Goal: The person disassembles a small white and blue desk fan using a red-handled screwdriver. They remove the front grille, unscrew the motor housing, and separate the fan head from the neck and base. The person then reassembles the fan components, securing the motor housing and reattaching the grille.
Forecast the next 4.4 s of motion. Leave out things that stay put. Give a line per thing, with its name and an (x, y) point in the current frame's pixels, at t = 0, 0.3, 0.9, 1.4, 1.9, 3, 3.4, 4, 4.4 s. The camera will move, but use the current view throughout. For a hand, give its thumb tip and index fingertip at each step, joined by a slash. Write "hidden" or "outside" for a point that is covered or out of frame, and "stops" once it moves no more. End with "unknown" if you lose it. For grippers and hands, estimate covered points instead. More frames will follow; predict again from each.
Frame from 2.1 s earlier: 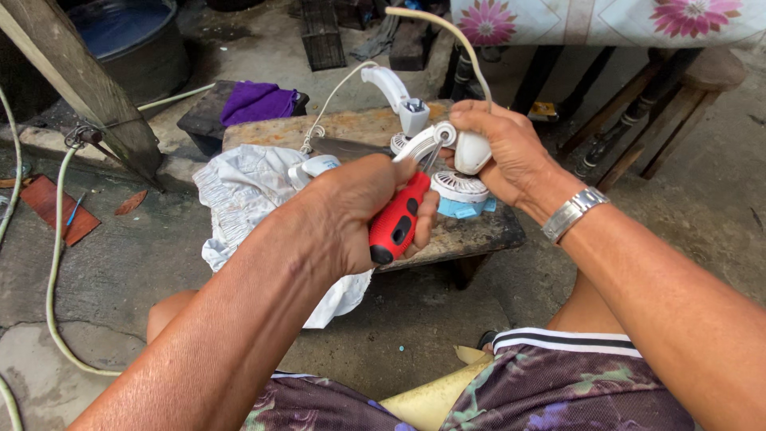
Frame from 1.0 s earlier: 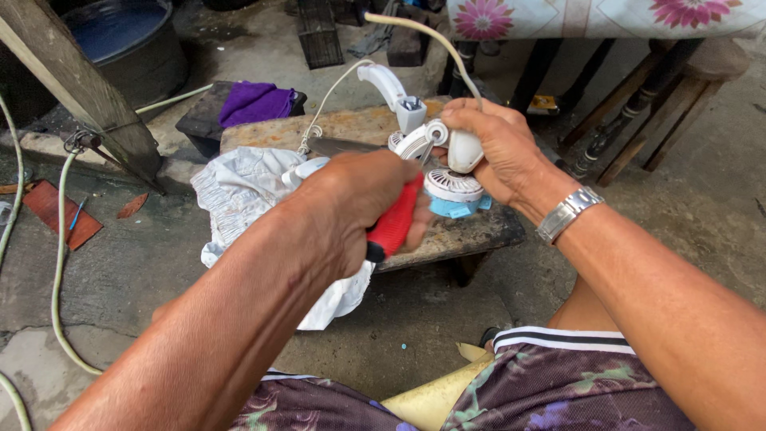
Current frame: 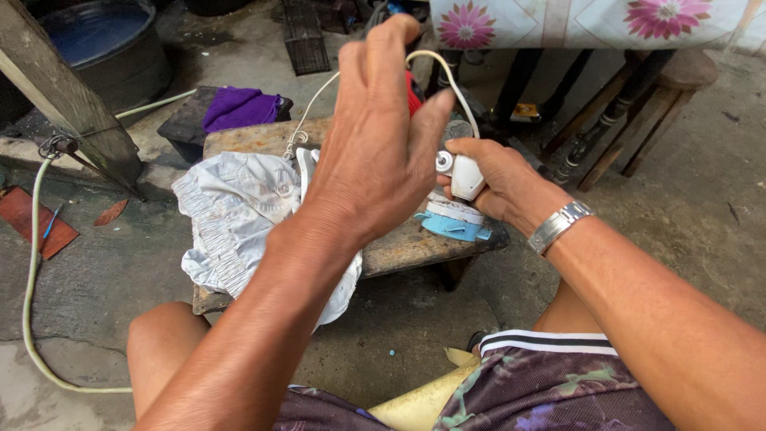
red-handled screwdriver: (414, 98) (412, 119) (412, 95) (407, 92) (409, 98) (409, 97) (397, 102) (407, 94) (417, 98)
white fan clip base with neck: (306, 170) (410, 170) (360, 209) (347, 202) (346, 203) (349, 204) (347, 206) (343, 201) (352, 211)
left hand: (445, 93)/(416, 21) (423, 79)/(393, 50) (398, 79)/outside (397, 68)/(390, 60) (414, 64)/(392, 52) (423, 45)/(386, 22) (420, 30)/(361, 13) (401, 68)/(395, 60) (411, 79)/(403, 51)

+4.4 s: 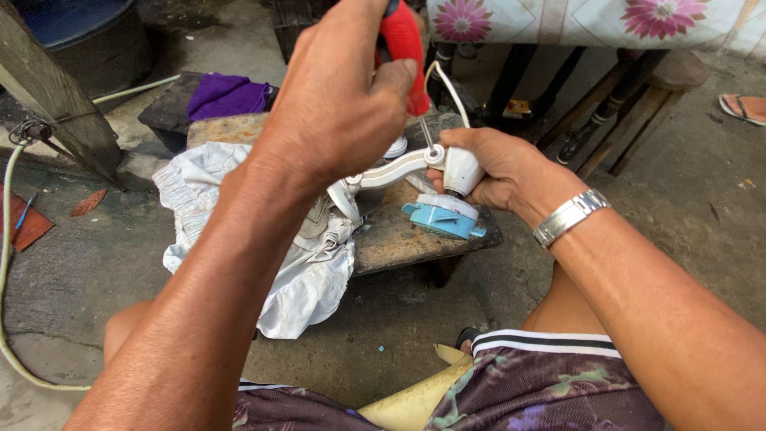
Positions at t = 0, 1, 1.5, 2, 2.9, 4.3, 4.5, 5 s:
red-handled screwdriver: (414, 81) (394, 93) (383, 85) (379, 82) hidden (366, 25) (401, 104) (407, 121)
white fan clip base with neck: (343, 200) (335, 199) (331, 198) (332, 196) (332, 196) (347, 199) (308, 179) (308, 184)
left hand: (409, 61)/(400, 31) (392, 26)/outside (381, 42)/(353, 26) (382, 22)/(343, 27) unknown
right hand: (444, 131)/(438, 144) (439, 137)/(431, 150) (439, 139)/(435, 149) (439, 133)/(433, 146) (438, 139)/(432, 155) (448, 142)/(434, 151) (443, 140)/(430, 149) (435, 129)/(427, 134)

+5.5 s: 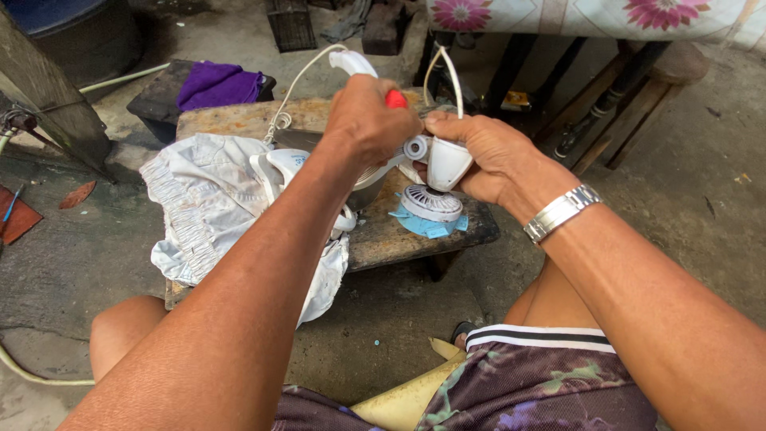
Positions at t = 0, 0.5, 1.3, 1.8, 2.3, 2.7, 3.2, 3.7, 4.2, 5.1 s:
red-handled screwdriver: (395, 101) (329, 112) (284, 146) (288, 169) (316, 133) (347, 103) (368, 148) (332, 105) hidden hidden
white fan head with blue hub: (438, 189) (438, 197) (434, 200) (426, 199) (425, 193) (429, 194) (429, 183) (401, 136) (384, 122) (386, 137)
white fan clip base with neck: (292, 174) (328, 201) (318, 205) (315, 205) (314, 203) (316, 207) (327, 220) (299, 194) (317, 210) (374, 183)
left hand: (407, 126)/(406, 121) (355, 127)/(350, 128) (323, 153)/(317, 154) (326, 180)/(320, 180) (313, 152)/(305, 140) (342, 125)/(341, 119) (393, 180)/(382, 163) (367, 137)/(348, 125) (357, 145)/(366, 99) (371, 168)/(372, 121)
right hand: (427, 118)/(426, 119) (428, 128)/(420, 142) (434, 134)/(428, 139) (419, 131)/(409, 146) (413, 124)/(404, 143) (416, 129)/(408, 146) (415, 113)/(407, 130) (397, 64)/(393, 92) (427, 90)/(385, 123) (410, 142)/(395, 135)

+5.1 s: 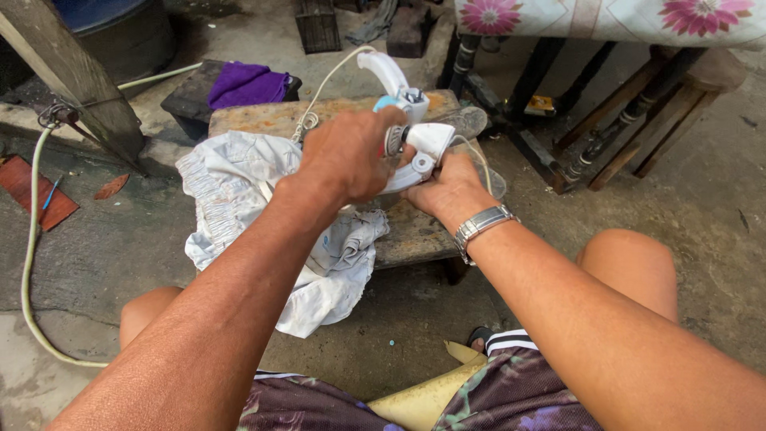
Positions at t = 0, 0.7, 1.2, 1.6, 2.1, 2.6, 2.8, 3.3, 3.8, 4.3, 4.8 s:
red-handled screwdriver: hidden (397, 16) (414, 80) (411, 72) (383, 63) (371, 27) (393, 90) (388, 151) (347, 110) stops
white fan head with blue hub: (409, 135) (412, 164) (428, 170) (429, 164) (418, 161) (402, 162) (410, 153) (398, 141) (375, 124) (378, 127) (375, 137)
white fan clip base with neck: (395, 181) (380, 203) (383, 204) (391, 203) (380, 199) (363, 206) (362, 197) (288, 208) (296, 206) (298, 213) (296, 205)
left hand: (395, 165)/(398, 118) outside/(392, 4) (421, 90)/(408, 15) (418, 79)/outside (399, 62)/(372, 14) (381, 43)/(358, 7) (416, 121)/(386, 97) (390, 176)/(382, 157) (375, 136)/(353, 128) (376, 143)/(355, 136) (377, 141)/(362, 126)
right hand: (432, 140)/(417, 133) (425, 174)/(412, 164) (422, 176)/(418, 165) (430, 176)/(408, 166) (436, 172)/(411, 168) (434, 169)/(412, 168) (434, 159)/(412, 161) (420, 141)/(402, 146) (391, 130)/(386, 131) (390, 140)/(388, 134) (389, 137)/(391, 139)

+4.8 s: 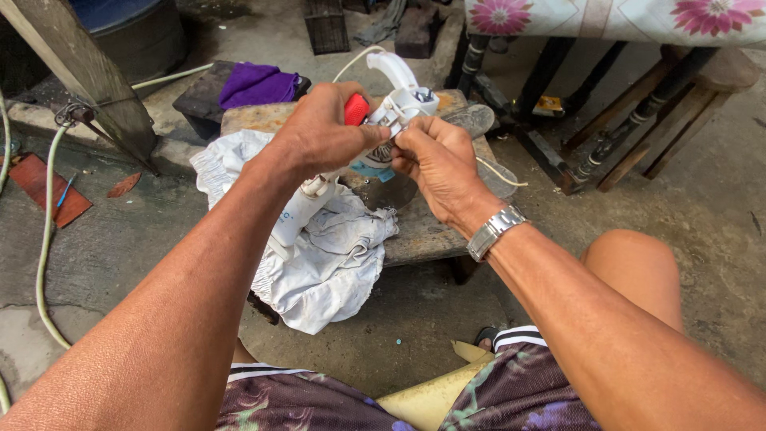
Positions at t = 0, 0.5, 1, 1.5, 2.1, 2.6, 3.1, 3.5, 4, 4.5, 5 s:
red-handled screwdriver: (356, 111) (347, 93) (306, 164) (305, 174) (305, 169) (339, 103) (347, 113) (332, 103) (301, 178) (308, 152) (304, 151)
white fan head with blue hub: (385, 134) (382, 119) (381, 122) (385, 115) (380, 112) (378, 116) (388, 114) (376, 111) (371, 113) (372, 121) (362, 100)
left hand: (388, 138)/(373, 124) (381, 114)/(367, 111) (379, 114)/(368, 113) (381, 123)/(370, 119) (376, 112)/(366, 115) (387, 121)/(366, 122) (389, 120)/(370, 127) (376, 109)/(361, 117) (374, 94)/(355, 119) (372, 96)/(355, 109) (357, 87)/(343, 107)
right hand: (400, 134)/(401, 137) (394, 123)/(388, 130) (392, 125)/(389, 134) (395, 124)/(384, 133) (391, 116)/(395, 134) (390, 132)/(384, 133) (397, 128)/(394, 139) (388, 132)/(383, 135) (383, 131)/(379, 136) (376, 133)/(382, 133) (371, 122)/(369, 122)

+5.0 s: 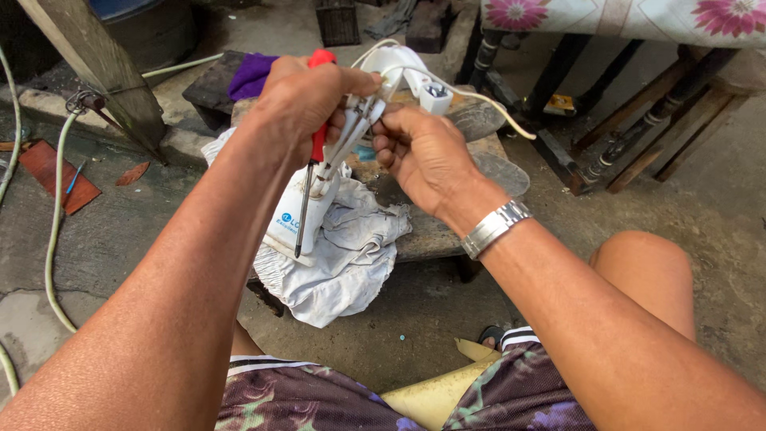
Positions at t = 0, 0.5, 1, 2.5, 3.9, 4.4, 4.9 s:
red-handled screwdriver: (317, 146) (314, 141) (296, 141) (315, 83) (352, 193) (381, 165) (347, 188)
white fan head with blue hub: (377, 96) (367, 102) (352, 94) (407, 66) (489, 98) (470, 96) (456, 95)
white fan clip base with neck: (314, 194) (310, 192) (302, 197) (306, 197) (325, 202) (371, 208) (371, 208)
left hand: (372, 82)/(357, 102) (354, 71)/(344, 84) (336, 69)/(333, 83) (370, 120)/(334, 94) (407, 190)/(419, 188) (408, 197)/(379, 180) (434, 117)/(405, 115)
right hand: (385, 118)/(384, 119) (395, 119)/(392, 112) (403, 164)/(407, 155) (392, 70)/(402, 48) (488, 87)/(486, 74) (471, 90)/(451, 82) (453, 97)/(443, 67)

